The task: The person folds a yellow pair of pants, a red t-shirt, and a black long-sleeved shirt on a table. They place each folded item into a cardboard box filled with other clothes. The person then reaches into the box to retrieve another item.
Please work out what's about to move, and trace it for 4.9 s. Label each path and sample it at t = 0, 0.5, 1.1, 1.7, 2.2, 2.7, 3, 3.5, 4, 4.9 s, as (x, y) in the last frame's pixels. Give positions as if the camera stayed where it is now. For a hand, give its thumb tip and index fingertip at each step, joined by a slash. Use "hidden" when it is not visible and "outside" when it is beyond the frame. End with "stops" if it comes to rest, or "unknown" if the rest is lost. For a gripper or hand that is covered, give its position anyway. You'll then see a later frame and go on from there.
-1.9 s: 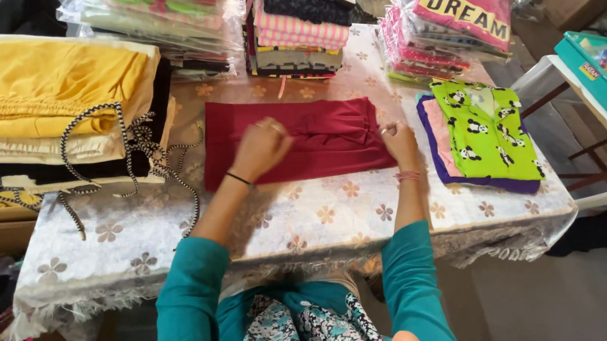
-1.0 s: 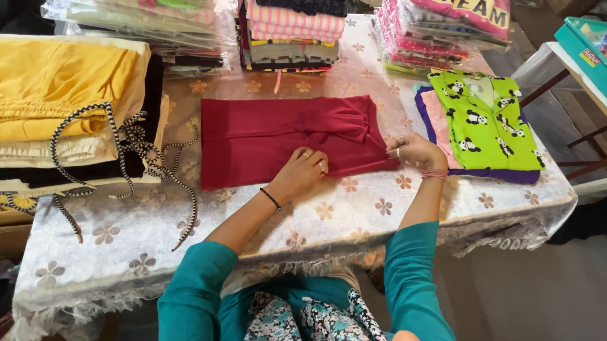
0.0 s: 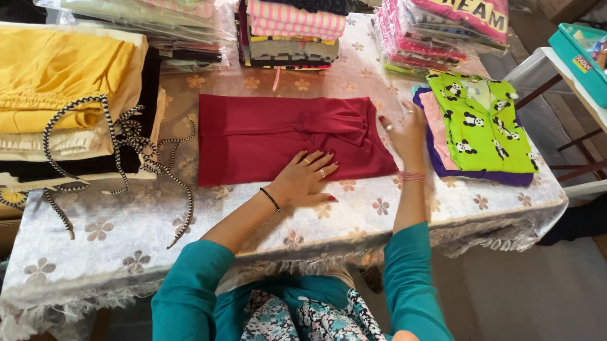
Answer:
red t-shirt: (296, 137) (290, 139) (290, 143) (306, 147) (349, 150) (340, 146) (337, 138) (343, 138) (338, 141) (338, 144)
left hand: (330, 197)/(334, 165) (297, 164)/(277, 137) (212, 131)/(186, 130) (243, 118)/(229, 111) (360, 113)/(354, 109) (340, 117)/(339, 103) (341, 84)/(335, 76) (331, 160)/(319, 154) (319, 181)/(320, 160) (318, 181)/(318, 175)
right hand: (378, 123)/(399, 109) (338, 133)/(346, 111) (334, 137)/(342, 115) (364, 119)/(381, 104) (398, 109)/(411, 101) (357, 133)/(360, 127) (376, 125)/(372, 137) (349, 140)/(357, 116) (345, 135)/(353, 114) (345, 136)/(352, 115)

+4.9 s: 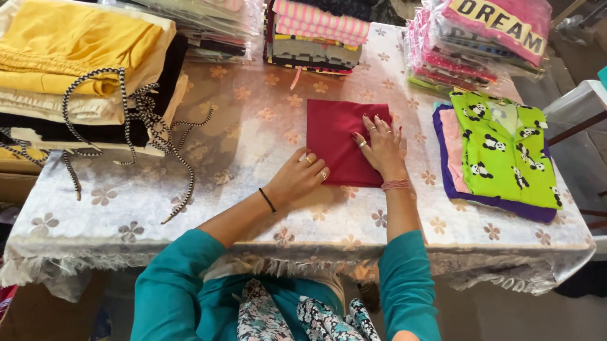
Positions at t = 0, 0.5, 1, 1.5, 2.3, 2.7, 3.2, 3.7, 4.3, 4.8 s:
red t-shirt: (346, 142) (362, 143) (369, 141) (358, 137) (296, 177) (278, 179) (329, 177) outside outside outside
left hand: (318, 175)/(320, 169) (333, 185)/(323, 177) (387, 188)/(392, 160) (373, 140)/(376, 140) (272, 123)/(285, 123) (283, 163)/(286, 130) (301, 176)/(303, 133) (507, 141)/(522, 87) (428, 190)/(439, 158) (262, 222)/(263, 215)
right hand: (355, 137)/(366, 116) (398, 134)/(405, 122) (406, 135)/(409, 127) (393, 139)/(403, 109) (370, 138)/(369, 132) (338, 172)/(339, 142) (360, 189)/(359, 152) (595, 156)/outside (558, 180)/(578, 165) (308, 140)/(308, 133)

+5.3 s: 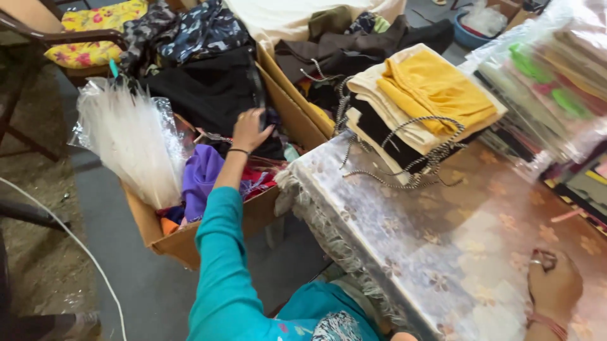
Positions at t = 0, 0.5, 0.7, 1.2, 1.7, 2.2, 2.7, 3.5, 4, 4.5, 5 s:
black long-sleeved shirt: (267, 144) (267, 144) (270, 145) (379, 210) (438, 248) (554, 295) outside (542, 318) (568, 289) outside (582, 332)
left hand: (272, 129)/(265, 113) (265, 145)/(264, 129) (271, 132)/(269, 129) (501, 255)/(497, 241) (588, 305)/(606, 268) (544, 191)/(542, 190) unknown
right hand: (538, 257)/(544, 260) (544, 258)/(548, 260) (540, 257)/(544, 259) (527, 258)/(526, 253) (592, 296)/(584, 283) outside outside outside outside outside (455, 318)/(468, 317)

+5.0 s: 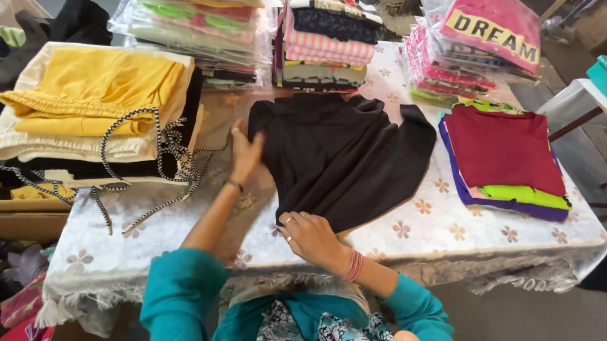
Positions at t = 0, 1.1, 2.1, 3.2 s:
black long-sleeved shirt: (337, 161) (327, 164) (323, 194) (303, 166)
left hand: (262, 134)/(250, 122) (269, 235)/(274, 225) (300, 292)/(308, 279) (235, 210)/(242, 218)
right hand: (280, 232)/(285, 223) (346, 233)/(334, 214) (415, 151)/(412, 138) (382, 181)/(389, 171)

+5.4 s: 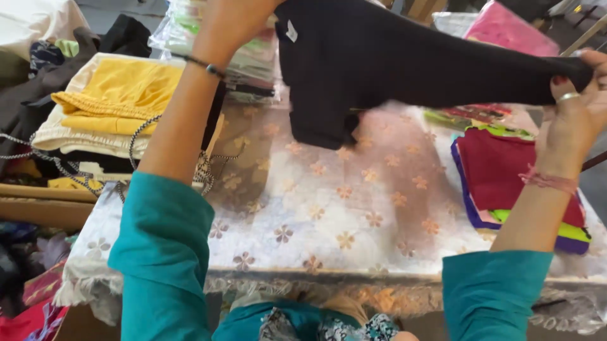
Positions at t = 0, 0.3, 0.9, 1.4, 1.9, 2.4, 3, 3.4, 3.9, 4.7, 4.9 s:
black long-sleeved shirt: (356, 66) (346, 163) (325, 195) (328, 194) (326, 192) (326, 194) (331, 191) (340, 191) (340, 195) (339, 189) (339, 187)
right hand: (540, 90)/(568, 70) (438, 213)/(449, 187) (437, 249)/(436, 227) (421, 242)/(414, 231) (381, 153)/(397, 152) (396, 150)/(403, 141) (379, 156)/(387, 139) (427, 186)/(428, 174) (438, 248)/(444, 238) (429, 244)/(439, 216) (438, 243)/(441, 222)

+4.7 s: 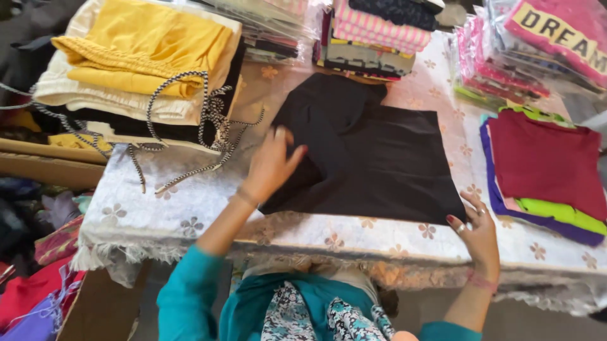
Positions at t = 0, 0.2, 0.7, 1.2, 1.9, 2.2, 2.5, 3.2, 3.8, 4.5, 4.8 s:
black long-sleeved shirt: (360, 156) (361, 155) (358, 161) (358, 163) (355, 162) (359, 160) (354, 157) (354, 160) (349, 152) (348, 159) (354, 163)
left hand: (302, 151)/(287, 139) (290, 195)/(276, 187) (268, 219)/(258, 204) (270, 197)/(265, 185) (291, 181)/(289, 168) (325, 214)/(324, 183) (328, 126)/(320, 102) (337, 168)/(325, 163) (336, 156)/(334, 139) (322, 179)/(325, 171) (331, 202)/(342, 174)
right hand: (448, 219)/(463, 192) (458, 219)/(465, 198) (457, 215)/(468, 203) (457, 212)/(467, 207) (455, 212)/(468, 204) (439, 209)/(445, 197) (387, 149)/(388, 140) (439, 37)/(426, 26) (525, 108)/(539, 69) (518, 168)/(521, 155) (526, 161)/(526, 160)

